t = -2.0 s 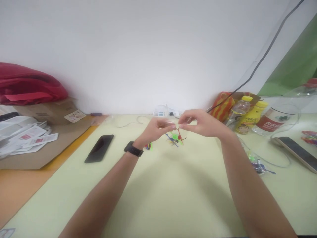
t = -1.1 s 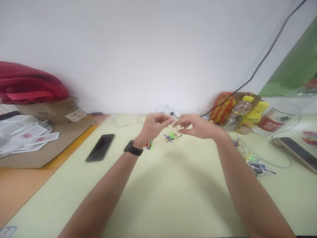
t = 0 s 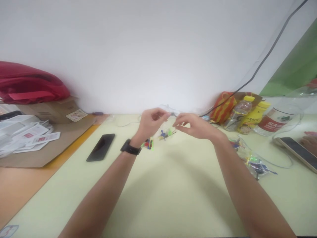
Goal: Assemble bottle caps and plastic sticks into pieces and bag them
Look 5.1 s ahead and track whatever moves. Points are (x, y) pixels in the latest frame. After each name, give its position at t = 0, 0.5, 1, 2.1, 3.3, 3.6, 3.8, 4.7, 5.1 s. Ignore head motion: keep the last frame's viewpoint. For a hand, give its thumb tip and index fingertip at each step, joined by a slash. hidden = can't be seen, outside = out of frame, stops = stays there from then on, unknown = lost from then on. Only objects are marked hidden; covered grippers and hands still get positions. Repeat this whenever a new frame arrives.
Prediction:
clear plastic bag of assembled pieces: (168, 132) (174, 140) (174, 139) (174, 136) (175, 159) (180, 154) (180, 164) (177, 156) (176, 158)
left hand: (172, 115)/(170, 117) (173, 128)/(173, 122) (173, 130)/(171, 133) (169, 124)/(165, 126) (173, 152)/(177, 146) (162, 144)/(173, 138) (155, 138)/(172, 138) (171, 155)/(175, 143) (182, 166)/(181, 161)
right hand: (178, 128)/(173, 129) (177, 131)/(172, 133) (179, 132)/(173, 132) (181, 126)/(182, 127) (183, 146)/(184, 150) (187, 142)/(188, 146) (186, 142)/(186, 146) (182, 143)/(180, 144) (183, 148)/(180, 142)

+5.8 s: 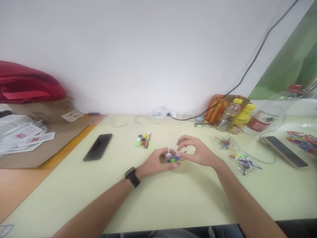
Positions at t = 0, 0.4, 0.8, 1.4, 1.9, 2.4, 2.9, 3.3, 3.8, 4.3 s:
clear plastic bag of assembled pieces: (173, 158) (172, 159) (172, 164) (173, 165) (170, 164) (170, 164) (170, 163) (171, 163) stops
left hand: (178, 164)/(176, 158) (170, 151)/(170, 154) (168, 150)/(165, 155) (165, 150)/(162, 155) (162, 145)/(163, 143) (164, 147)/(163, 142) (164, 147)/(164, 147) stops
right hand: (178, 156)/(179, 153) (182, 147)/(180, 140) (180, 148)/(178, 145) (180, 147)/(181, 146) stops

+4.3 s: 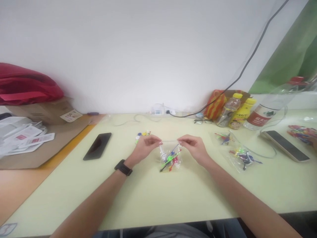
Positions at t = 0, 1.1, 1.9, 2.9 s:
left hand: (162, 144)/(161, 143) (163, 144)/(163, 143) (162, 144)/(161, 144) (170, 150)/(171, 149)
right hand: (179, 142)/(178, 142) (177, 144)/(177, 142) (179, 145)/(179, 144) (173, 150)/(173, 153)

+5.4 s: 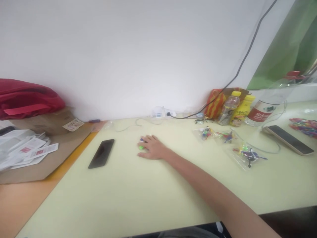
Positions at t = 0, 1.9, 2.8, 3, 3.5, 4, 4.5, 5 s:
yellow bottle cap: (148, 138) (148, 138) (169, 158) (169, 157) (171, 155) (172, 152) (171, 154) (172, 156)
green bottle cap: (141, 147) (147, 159) stops
white bottle cap: (141, 142) (141, 142) (164, 162) stops
blue bottle cap: (142, 140) (166, 157) (164, 158) (164, 158) (164, 157) hidden hidden hidden
black bottle cap: (146, 142) (146, 142) (171, 162) (172, 162) (173, 164) stops
red bottle cap: (146, 146) (146, 146) hidden hidden (180, 163) stops
blue plastic stick: hidden (182, 168) (185, 158) stops
right hand: (138, 156)/(138, 147) (184, 155)/(177, 146) (182, 158)/(178, 159) (178, 165)/(175, 165) (178, 169)/(171, 163) (187, 150)/(185, 152) (191, 151)/(192, 153) (191, 149)/(192, 151)

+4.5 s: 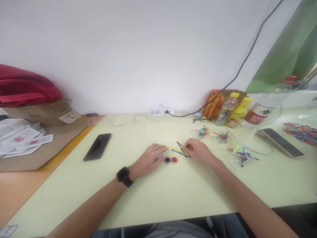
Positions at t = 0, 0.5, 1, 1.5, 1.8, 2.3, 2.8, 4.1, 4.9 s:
yellow bottle cap: (166, 150) (167, 152) (166, 152) (165, 153) (165, 152) (165, 153) (165, 154) (160, 145) (161, 145)
red plastic stick: (187, 147) (184, 143) (186, 138) (187, 143) (185, 146) (190, 142) (185, 151) (185, 146) (188, 141)
yellow plastic stick: (180, 151) (180, 151) (180, 151) (180, 151) (182, 148) (185, 143) hidden hidden hidden
left hand: (166, 157)/(171, 150) (166, 156)/(171, 152) (165, 154)/(170, 152) (166, 155)/(169, 154) (166, 155)/(169, 153) (165, 155)/(169, 154) (164, 155)/(167, 156) (161, 148)/(164, 146) (161, 148)/(164, 146)
right hand: (186, 149)/(187, 151) (186, 147)/(187, 148) (188, 143)/(186, 145) (189, 148)/(190, 151) (184, 151)/(185, 153) (188, 145)/(189, 148) (184, 153)/(184, 155) (184, 148)/(182, 148) (188, 144)/(186, 144)

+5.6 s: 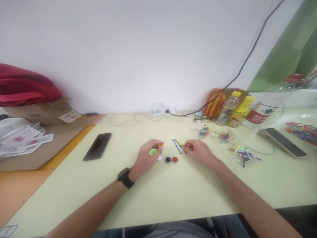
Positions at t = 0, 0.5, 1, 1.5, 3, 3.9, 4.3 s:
red plastic stick: (187, 147) (185, 140) (180, 139) (180, 135) (185, 142) hidden hidden
yellow plastic stick: hidden hidden (183, 145) (183, 145) (192, 139) (183, 140) (182, 140)
left hand: (162, 148)/(164, 146) (162, 148)/(164, 143) (168, 152)/(167, 146) stops
right hand: (184, 149)/(186, 151) (183, 143)/(184, 145) (185, 141)/(181, 144) (186, 141)/(185, 140) (192, 138)/(189, 139) (187, 145)/(188, 147) (185, 149)/(185, 151)

